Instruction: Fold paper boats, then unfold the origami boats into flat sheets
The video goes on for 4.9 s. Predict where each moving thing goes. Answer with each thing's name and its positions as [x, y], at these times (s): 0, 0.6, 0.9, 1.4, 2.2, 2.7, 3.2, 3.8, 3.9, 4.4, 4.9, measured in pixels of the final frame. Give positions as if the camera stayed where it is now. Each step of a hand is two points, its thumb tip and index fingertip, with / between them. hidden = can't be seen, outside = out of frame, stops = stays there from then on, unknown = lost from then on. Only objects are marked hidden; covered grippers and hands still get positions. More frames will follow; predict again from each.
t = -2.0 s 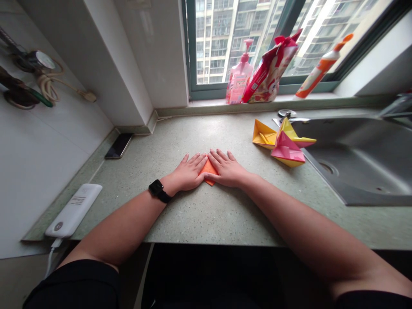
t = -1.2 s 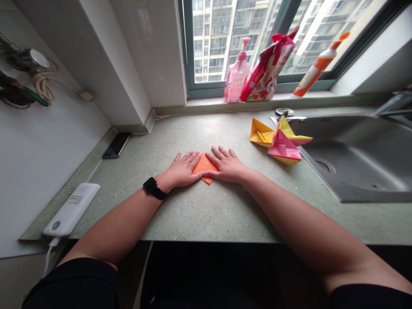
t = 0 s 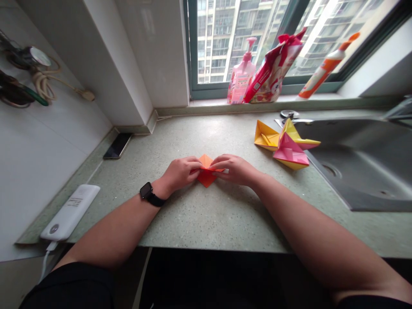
left hand: [198, 171]/[204, 172] [200, 172]/[202, 175] [202, 168]/[201, 173] [201, 165]/[197, 168] [204, 172]/[208, 171] [202, 173]/[206, 171] [204, 172]/[206, 171] [194, 173]/[194, 156] [189, 174]/[188, 157] [200, 171]/[203, 159] [195, 174]/[198, 163]
right hand: [213, 174]/[208, 174] [213, 171]/[213, 175] [212, 168]/[215, 175] [212, 165]/[213, 166] [206, 172]/[205, 164] [217, 174]/[215, 156] [209, 170]/[207, 165] [205, 175]/[203, 163] [205, 175]/[203, 163] [205, 175]/[204, 160] [216, 172]/[212, 162]

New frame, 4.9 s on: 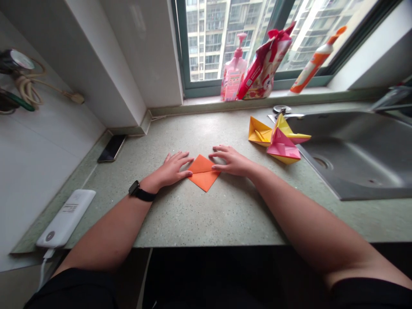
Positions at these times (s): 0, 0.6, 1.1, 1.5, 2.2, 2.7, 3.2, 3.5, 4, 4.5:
orange origami paper boat: [203, 173] [200, 165] [195, 164] [200, 162] [201, 153] [200, 166] [202, 159] [200, 160] [200, 163] [201, 163]
left hand: [191, 173]/[194, 162] [197, 168]/[189, 140] [201, 169]/[199, 158] [198, 165]/[197, 164] [186, 155]/[182, 160] [196, 163]/[194, 164] [194, 162]/[196, 158] [189, 161]/[190, 165] [191, 171]/[193, 173] [194, 173]/[199, 174]
right hand: [212, 170]/[208, 160] [206, 164]/[206, 169] [206, 164]/[206, 167] [206, 164]/[208, 160] [210, 158]/[213, 134] [209, 163]/[203, 164] [215, 158]/[207, 157] [210, 161]/[203, 160] [212, 168]/[205, 171] [209, 170]/[202, 169]

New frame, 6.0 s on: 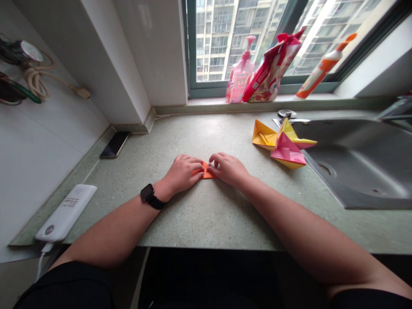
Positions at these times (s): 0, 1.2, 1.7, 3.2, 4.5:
orange origami paper boat: [205, 171] [205, 172] [207, 168] [211, 172] [204, 161]
left hand: [203, 174]/[203, 175] [194, 179]/[199, 170] [196, 174]/[205, 160] [208, 181]/[212, 173] [194, 160]/[201, 153]
right hand: [209, 167]/[209, 166] [216, 177]/[213, 157] [217, 176]/[213, 157] [219, 178]/[213, 158] [213, 159]/[208, 145]

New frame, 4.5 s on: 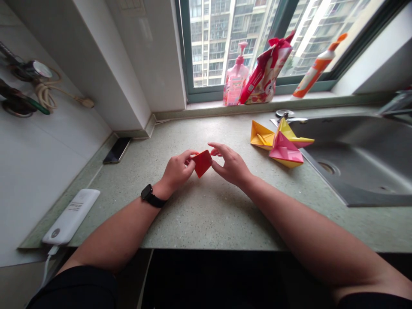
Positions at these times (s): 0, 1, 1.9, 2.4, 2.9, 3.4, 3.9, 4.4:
orange origami paper boat: [202, 163] [204, 160] [206, 173] [206, 173] [206, 168] [204, 166] [203, 165] [203, 163]
left hand: [192, 162]/[200, 155] [199, 160]/[198, 152] [205, 175]/[206, 168] [207, 182]/[206, 166] [201, 172]/[201, 163] [200, 165]/[199, 168] stops
right hand: [211, 160]/[205, 147] [209, 156]/[208, 155] [209, 173]/[205, 167] [208, 181]/[204, 165] [211, 166]/[210, 165] [208, 165]/[209, 168] [208, 164]/[206, 167] [206, 165]/[202, 164]

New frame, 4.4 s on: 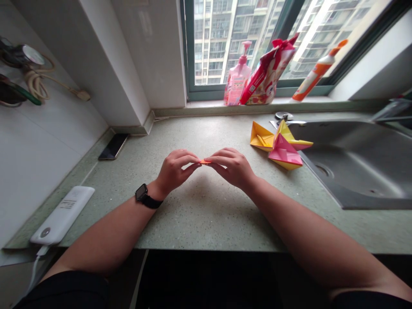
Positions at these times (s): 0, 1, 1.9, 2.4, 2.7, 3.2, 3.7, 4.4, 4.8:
orange origami paper boat: [204, 162] [206, 148] [203, 154] [202, 157] [203, 160] [205, 172] [202, 174] stops
left hand: [202, 165]/[201, 165] [183, 149]/[183, 149] [201, 172]/[200, 161] [195, 160]/[193, 152] [201, 164]/[197, 164] [204, 168]/[198, 177] [198, 167]/[193, 171] [205, 178]/[207, 168] [202, 189]/[206, 169]
right hand: [207, 164]/[202, 164] [227, 141]/[225, 144] [219, 152]/[216, 154] [213, 158]/[213, 155] [211, 159]/[210, 161] [210, 158]/[210, 146] [205, 171]/[206, 169] [204, 177]/[202, 169] [204, 185]/[200, 167]

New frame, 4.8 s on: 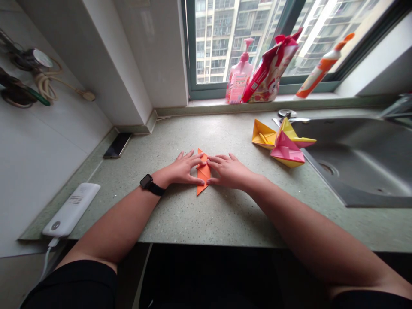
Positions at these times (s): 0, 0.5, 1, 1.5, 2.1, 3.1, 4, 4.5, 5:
orange origami paper boat: [203, 173] [204, 173] [204, 170] [205, 165] [206, 164] [210, 166] [209, 158] [224, 145] [321, 116]
left hand: [204, 186]/[207, 167] [203, 185]/[205, 165] [196, 165]/[200, 162] [201, 168]/[205, 158] [198, 166]/[205, 159] [195, 165]/[202, 168] [201, 165]/[201, 170] [200, 163]/[205, 157] [229, 168]/[232, 170]
right hand: [205, 183]/[201, 165] [206, 180]/[203, 167] [209, 164]/[207, 152] [211, 164]/[209, 147] [212, 164]/[211, 150] [207, 166]/[212, 167] [208, 159]/[210, 161] [222, 145]/[225, 149] [327, 109]/[330, 120]

